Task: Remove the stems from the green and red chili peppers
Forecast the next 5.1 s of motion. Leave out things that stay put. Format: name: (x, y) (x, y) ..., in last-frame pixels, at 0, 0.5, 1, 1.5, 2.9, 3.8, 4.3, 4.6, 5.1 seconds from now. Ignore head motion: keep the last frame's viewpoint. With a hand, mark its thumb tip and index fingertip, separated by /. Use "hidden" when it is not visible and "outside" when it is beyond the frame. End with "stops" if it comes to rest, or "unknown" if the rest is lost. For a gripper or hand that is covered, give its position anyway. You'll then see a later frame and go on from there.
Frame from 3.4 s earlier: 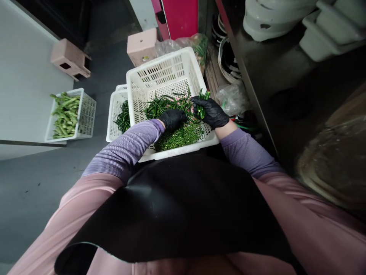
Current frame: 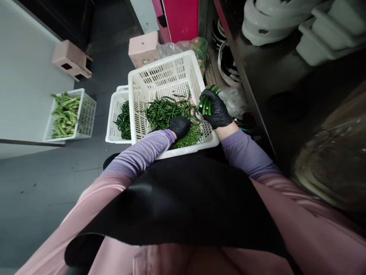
bunch of green chili peppers: (207, 101) (193, 115) (202, 106) (203, 106) (205, 104) (198, 111) (194, 110) (197, 109) (190, 118)
left hand: (190, 129)/(189, 130) (184, 99)/(178, 101) (189, 125)/(187, 124) (186, 127)/(187, 126) (184, 126)/(185, 124) (184, 115)/(183, 123) (187, 118)/(186, 130) (182, 112)/(182, 122) (183, 107)/(180, 115)
right hand: (201, 89)/(201, 98) (181, 109)/(182, 111) (193, 98)/(197, 99) (191, 99)/(195, 102) (191, 100)/(196, 98) (187, 106)/(187, 105) (179, 110)/(186, 108) (184, 111)/(189, 108) (178, 124)/(175, 114)

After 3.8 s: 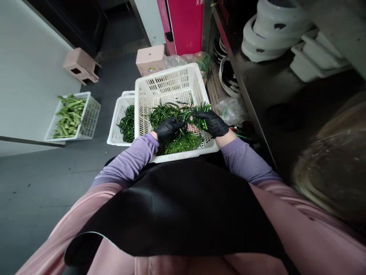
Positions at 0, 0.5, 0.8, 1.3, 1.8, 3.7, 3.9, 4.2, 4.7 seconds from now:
bunch of green chili peppers: (201, 117) (198, 116) (200, 115) (193, 124) (197, 129) (200, 118) (201, 117) (200, 117) (198, 123)
left hand: (187, 121)/(186, 128) (190, 124)/(188, 135) (185, 118)/(185, 128) (186, 113)/(183, 120) (186, 123)/(180, 129) (184, 127)/(186, 130) (183, 126)/(183, 129) (177, 117)/(178, 114) (193, 125)/(192, 119)
right hand: (190, 112)/(190, 111) (183, 116)/(190, 114) (187, 116)/(192, 114) (182, 129)/(179, 120) (186, 129)/(185, 124) (190, 118)/(189, 115) (191, 115)/(190, 113) (190, 113)/(190, 113) (189, 123)/(187, 118)

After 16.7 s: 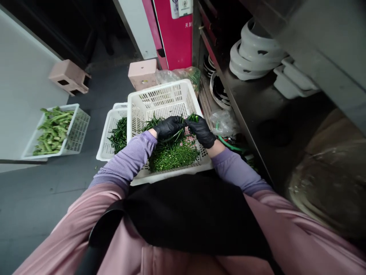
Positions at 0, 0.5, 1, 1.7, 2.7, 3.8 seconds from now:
bunch of green chili peppers: (193, 120) (191, 132) (182, 133) (191, 132) (200, 124) (198, 119)
left hand: (187, 123)/(183, 126) (192, 135)/(185, 137) unknown
right hand: (180, 120)/(188, 121) (180, 121)/(187, 125) (173, 143)/(174, 134) (180, 135)/(187, 133) (195, 110)/(200, 114) (187, 116)/(194, 119)

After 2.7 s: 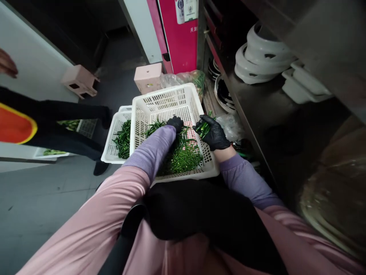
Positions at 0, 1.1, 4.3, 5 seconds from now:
bunch of green chili peppers: (204, 128) (201, 123) (188, 147) (208, 122)
left hand: (180, 127)/(182, 124) (195, 135)/(188, 140) (180, 129)/(177, 133) unknown
right hand: (198, 113)/(203, 118) (190, 120)/(197, 122) (178, 145)/(180, 144) (199, 112)/(199, 113)

